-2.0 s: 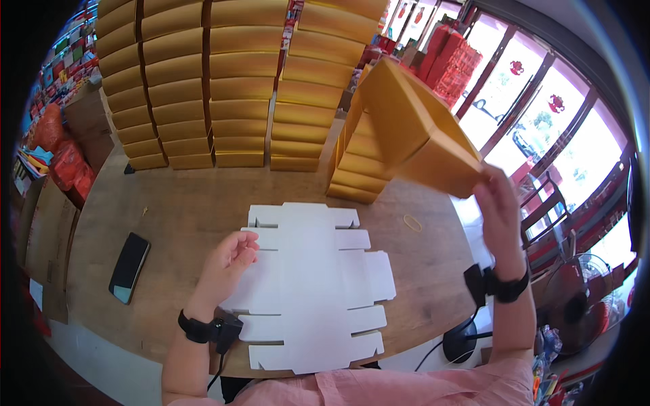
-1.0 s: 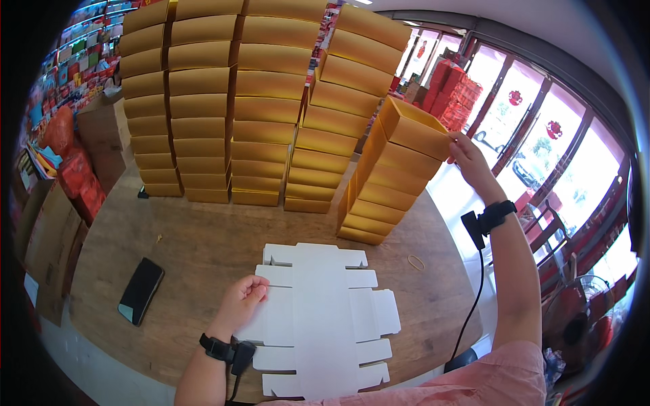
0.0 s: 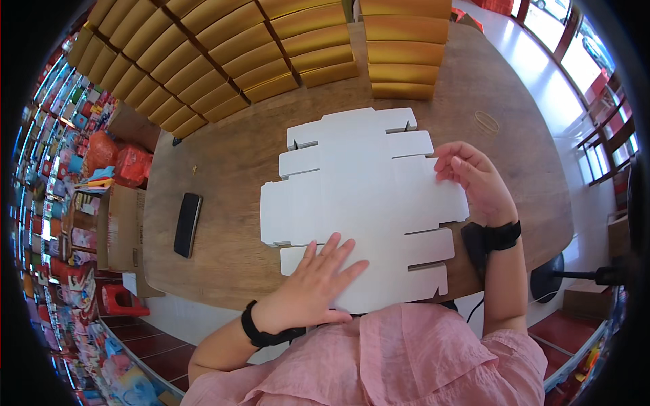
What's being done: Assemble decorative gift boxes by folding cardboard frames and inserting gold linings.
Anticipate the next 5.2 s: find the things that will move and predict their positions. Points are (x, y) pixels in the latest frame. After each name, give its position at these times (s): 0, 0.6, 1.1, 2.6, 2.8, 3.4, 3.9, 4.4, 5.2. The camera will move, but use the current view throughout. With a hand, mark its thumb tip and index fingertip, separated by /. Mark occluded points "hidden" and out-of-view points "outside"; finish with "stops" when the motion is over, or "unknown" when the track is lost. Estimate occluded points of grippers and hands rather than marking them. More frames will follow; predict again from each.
white and gold folding box: (363, 201) (351, 205) (358, 192) (359, 186) (359, 175) (365, 190) (358, 207) (357, 202) (356, 200)
left hand: (348, 313)/(364, 260) (339, 317)/(356, 257) (338, 265)/(338, 253) (347, 252)/(350, 240) (343, 205)/(345, 183) (257, 143)/(281, 127) (338, 280)/(356, 253) (342, 247)/(338, 236) (342, 273)/(351, 257)
right hand: (448, 160)/(435, 156) (417, 231)/(407, 204) (394, 259)/(406, 251) (400, 249)/(386, 227) (394, 211)/(371, 180) (470, 163)/(446, 165) (412, 355)/(389, 333) (397, 245)/(385, 216) (400, 268)/(393, 258)

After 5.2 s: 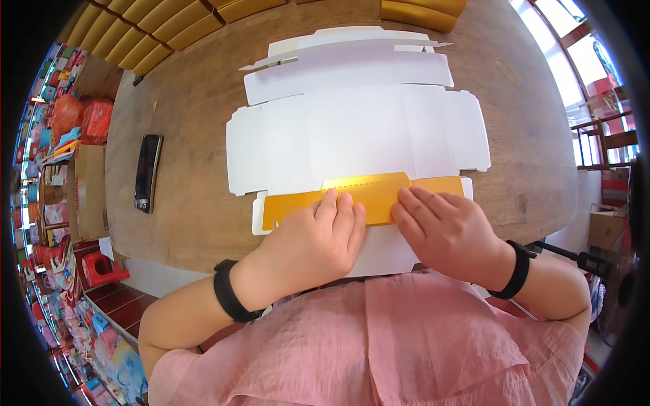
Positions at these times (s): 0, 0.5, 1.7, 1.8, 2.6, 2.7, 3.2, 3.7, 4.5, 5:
white and gold folding box: (357, 134) (359, 133) (358, 170) (357, 171) (363, 166) (361, 166) (363, 161) (364, 161) (361, 166) (358, 171)
left hand: (339, 226)/(352, 206) (347, 220)/(355, 202) (272, 244)/(295, 179) (273, 244)/(296, 178) (316, 229)/(332, 202) (327, 224)/(333, 209) (331, 213)/(328, 207) (329, 225)/(337, 205) (327, 231)/(336, 219) (332, 244)/(326, 244)
right hand: (411, 224)/(405, 211) (409, 213)/(407, 202) (446, 265)/(445, 183) (444, 264)/(442, 183) (422, 222)/(419, 208) (419, 218)/(415, 206) (412, 196)/(418, 201) (414, 201)/(415, 207) (416, 232)/(416, 234) (416, 246)/(422, 250)

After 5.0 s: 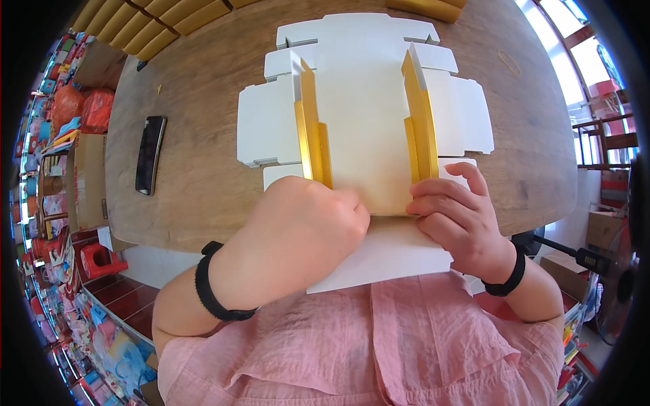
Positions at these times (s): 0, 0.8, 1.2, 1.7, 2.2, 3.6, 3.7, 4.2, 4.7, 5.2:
white and gold folding box: (366, 147) (368, 135) (364, 139) (361, 137) (371, 142) (371, 126) (372, 128) (370, 131) (366, 143) (368, 146)
left hand: (338, 220)/(332, 220) (346, 226)/(345, 171) (346, 233)/(348, 204) (360, 229)/(342, 207) (323, 213)/(331, 187) (334, 171)/(332, 164) (341, 175)/(335, 170) (340, 189)/(351, 173) (332, 203)/(334, 195) (334, 202)/(332, 198)
right hand: (423, 225)/(429, 228) (416, 201)/(420, 135) (406, 221)/(412, 198) (403, 210)/(414, 205) (443, 167)/(423, 152) (408, 172)/(418, 166) (409, 171)/(418, 167) (423, 180)/(425, 172) (417, 202)/(408, 189) (418, 228)/(428, 220)

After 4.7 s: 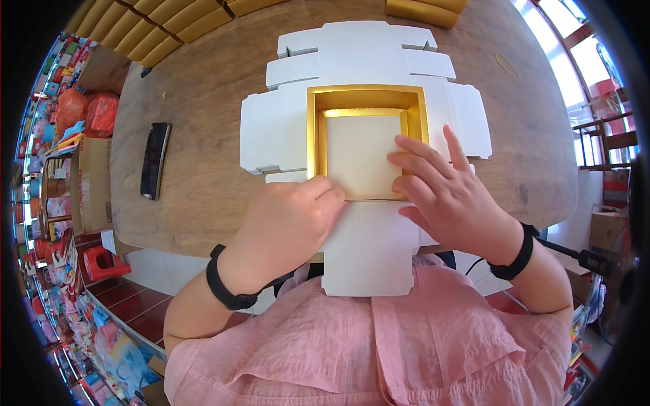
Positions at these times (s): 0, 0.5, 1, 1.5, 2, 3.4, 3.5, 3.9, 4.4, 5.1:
white and gold folding box: (366, 150) (368, 154) (359, 170) (360, 165) (358, 163) (385, 137) (452, 5) hidden hidden hidden
left hand: (332, 209)/(334, 202) (334, 208)/(332, 205) (307, 235)/(329, 198) (341, 242)/(351, 194) (337, 238)/(343, 196) (306, 226)/(285, 153) (243, 195)/(230, 149) (276, 219)/(268, 194) (278, 219)/(272, 200) (297, 231)/(292, 210)
right hand: (416, 208)/(407, 195) (417, 233)/(426, 226) (406, 230)/(405, 222) (406, 208)/(414, 146) (392, 229)/(397, 197) (439, 199)/(439, 185) (539, 121)/(542, 93) unknown

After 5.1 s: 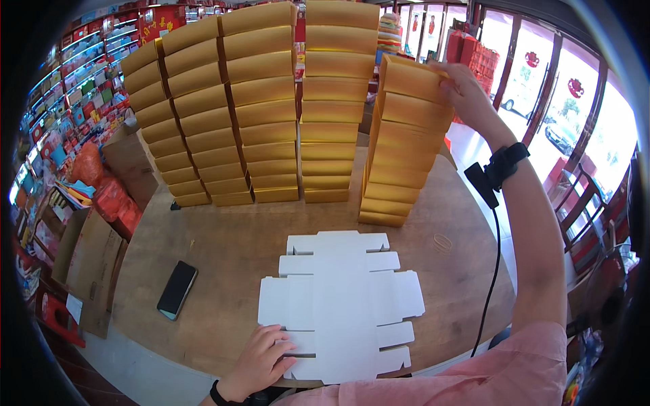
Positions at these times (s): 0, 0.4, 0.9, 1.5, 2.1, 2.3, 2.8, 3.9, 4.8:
white and gold folding box: (341, 302) (341, 302) (346, 308) (345, 300) (350, 297) (351, 294) (348, 284) (338, 308) (327, 295)
left hand: (295, 361)/(293, 348) (333, 376)/(332, 345) (328, 379)/(332, 345) (325, 322)/(318, 320) (325, 352)/(333, 339) (324, 349)/(336, 334) (327, 297)/(331, 283) (324, 352)/(338, 327) (322, 325)/(314, 317)
right hand: (441, 81)/(434, 65) (399, 303)/(385, 292) (378, 370)/(364, 349) (371, 326)/(379, 319) (375, 345)/(370, 334) (373, 346)/(369, 337) (369, 299)/(361, 281) (379, 389)/(367, 368) (363, 316)/(369, 308)

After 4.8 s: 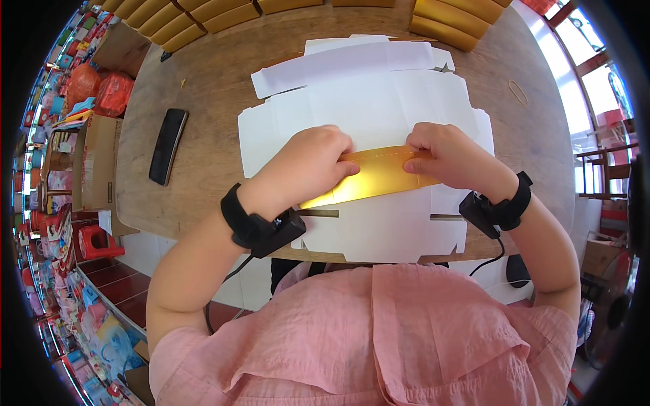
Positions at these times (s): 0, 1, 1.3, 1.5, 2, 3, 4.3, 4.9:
white and gold folding box: (361, 120) (370, 137) (369, 133) (371, 123) (444, 135) (372, 149) (377, 149) (381, 160)
left hand: (351, 175)/(340, 162) (338, 223)/(348, 203) (344, 211)/(349, 200) (350, 151)/(360, 128) (339, 162)/(365, 149) (332, 188)/(341, 167) (349, 190)/(350, 187) (349, 201)/(350, 197)
right hand: (410, 168)/(420, 158) (413, 218)/(405, 204) (415, 203)/(412, 195) (410, 157)/(393, 132) (459, 232)/(448, 206) (453, 172)/(441, 162) (446, 189)/(426, 179) (426, 249)/(413, 238)

